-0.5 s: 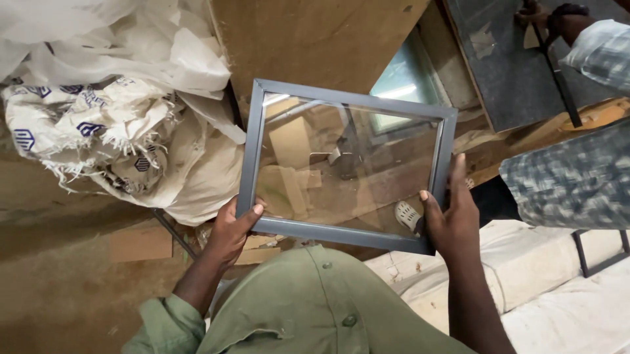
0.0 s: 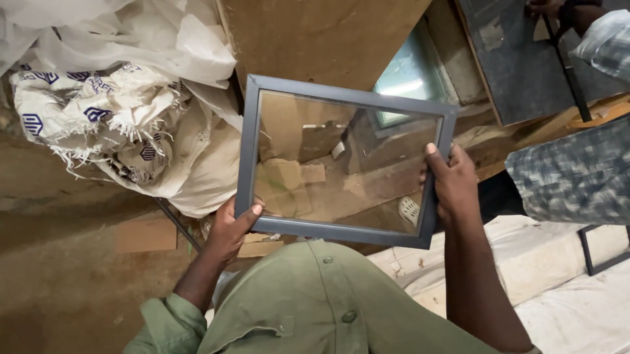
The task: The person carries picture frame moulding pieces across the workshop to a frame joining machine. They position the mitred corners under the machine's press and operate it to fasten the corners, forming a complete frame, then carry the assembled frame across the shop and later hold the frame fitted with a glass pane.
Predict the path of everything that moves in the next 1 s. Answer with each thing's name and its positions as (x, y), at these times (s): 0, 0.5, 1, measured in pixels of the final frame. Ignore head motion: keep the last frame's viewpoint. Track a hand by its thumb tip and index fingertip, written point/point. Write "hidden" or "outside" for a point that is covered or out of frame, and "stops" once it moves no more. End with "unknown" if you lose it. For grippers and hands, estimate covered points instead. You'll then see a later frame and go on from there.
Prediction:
grey picture frame with glass pane: (346, 161) (342, 163) (365, 163)
left hand: (258, 207)/(260, 204) (253, 211)/(255, 208) (292, 193)/(279, 174)
right hand: (429, 147)/(431, 153) (417, 159)/(424, 150) (431, 164)/(440, 156)

